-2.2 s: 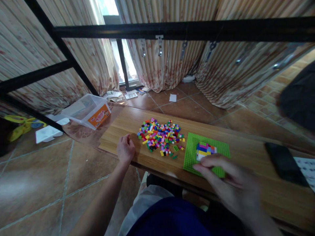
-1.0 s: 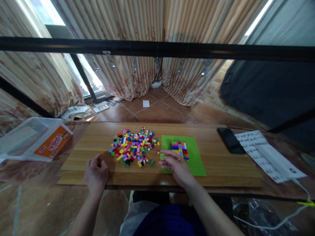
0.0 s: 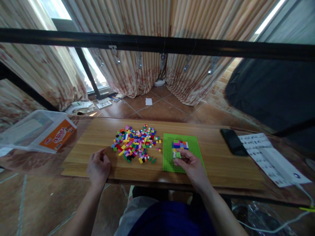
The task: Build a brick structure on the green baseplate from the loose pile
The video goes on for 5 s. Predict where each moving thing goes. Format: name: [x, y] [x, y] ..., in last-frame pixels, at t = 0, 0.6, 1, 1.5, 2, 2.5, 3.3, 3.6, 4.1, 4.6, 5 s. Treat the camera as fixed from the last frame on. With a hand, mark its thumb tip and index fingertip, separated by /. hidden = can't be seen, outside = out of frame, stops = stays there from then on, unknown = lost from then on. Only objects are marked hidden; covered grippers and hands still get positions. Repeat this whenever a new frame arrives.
lime green window-frame brick: [178, 155] [187, 143] [183, 139] [183, 139] [182, 139] [182, 139] [182, 143] stops
right hand: [175, 159]/[175, 151] [189, 146]/[186, 143] [186, 141]/[181, 141] [185, 140]/[180, 141] [184, 141]/[180, 141] [184, 141]/[180, 142] [193, 145]/[188, 143] [170, 154]/[166, 153] [160, 150]/[158, 151] [155, 152]/[153, 153] [155, 163]/[152, 163]

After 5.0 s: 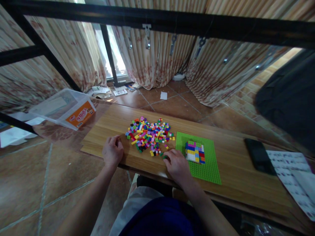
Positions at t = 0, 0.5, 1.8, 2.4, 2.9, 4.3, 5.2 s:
dark green brick: [166, 157] [172, 154] hidden hidden hidden hidden hidden
long red brick: hidden hidden hidden hidden hidden [131, 137] [157, 145]
left hand: [119, 141]/[120, 137] [119, 140]/[119, 136] [119, 140]/[120, 137] [119, 141]/[120, 137] [119, 141]/[121, 137] [119, 141]/[122, 138] [136, 142]/[137, 139]
right hand: [166, 158]/[163, 158] [171, 156]/[169, 155] [158, 138]/[155, 136] [158, 141]/[154, 141] [148, 142]/[148, 138] [133, 137]/[133, 137] [160, 146]/[159, 143]

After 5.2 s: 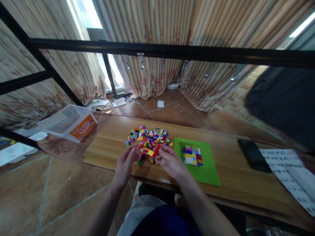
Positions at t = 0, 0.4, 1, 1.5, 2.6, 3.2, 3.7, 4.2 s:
long red brick: [157, 151] [168, 166] [209, 164] [203, 151] [204, 150] [200, 150] stops
thin orange brick: [141, 147] [158, 167] hidden hidden hidden hidden hidden hidden
long yellow brick: [150, 153] [134, 157] stops
left hand: [137, 150]/[138, 147] [167, 170]/[163, 167] [152, 153]/[152, 151] [151, 148]/[153, 147] [165, 153]/[166, 152] [164, 155]/[165, 154] [162, 154]/[163, 154] [161, 155]/[162, 154]
right hand: [159, 151]/[158, 149] [165, 166]/[165, 168] [210, 163]/[209, 162] [204, 151]/[203, 151] [208, 149]/[205, 150] [201, 151]/[198, 151] [201, 149]/[198, 148] [199, 149]/[197, 147]

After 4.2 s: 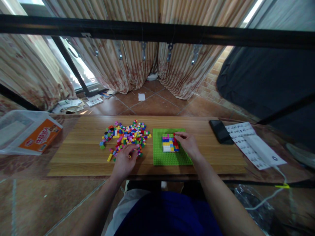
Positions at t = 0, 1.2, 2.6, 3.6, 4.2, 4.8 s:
left hand: [137, 150]/[139, 149] [136, 151]/[139, 149] [158, 156]/[162, 144] [146, 150]/[149, 141] [95, 149]/[96, 144] [96, 148]/[98, 145]
right hand: [175, 136]/[173, 135] [173, 137]/[171, 135] [171, 136]/[169, 135] [175, 141]/[175, 136] [150, 145]/[148, 144] [121, 140]/[119, 142]

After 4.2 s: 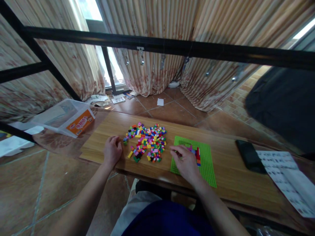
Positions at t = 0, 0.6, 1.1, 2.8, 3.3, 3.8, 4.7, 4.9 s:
right hand: [173, 151]/[170, 149] [143, 140]/[141, 140] [136, 139]/[136, 140] [201, 145]/[198, 147] [199, 145]/[196, 147] unknown

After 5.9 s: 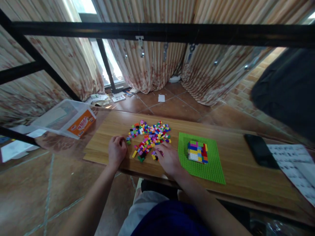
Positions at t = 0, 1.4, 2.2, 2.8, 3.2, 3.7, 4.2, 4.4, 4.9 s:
long yellow brick: [134, 153] [178, 156] [208, 152] [207, 153] stops
right hand: [157, 150]/[153, 150] [180, 159]/[176, 154] [208, 153]/[208, 152] [210, 151]/[205, 152] [208, 151]/[205, 152] [212, 151]/[207, 154] [202, 156]/[197, 157] [176, 158]/[172, 157] [150, 148]/[147, 149]

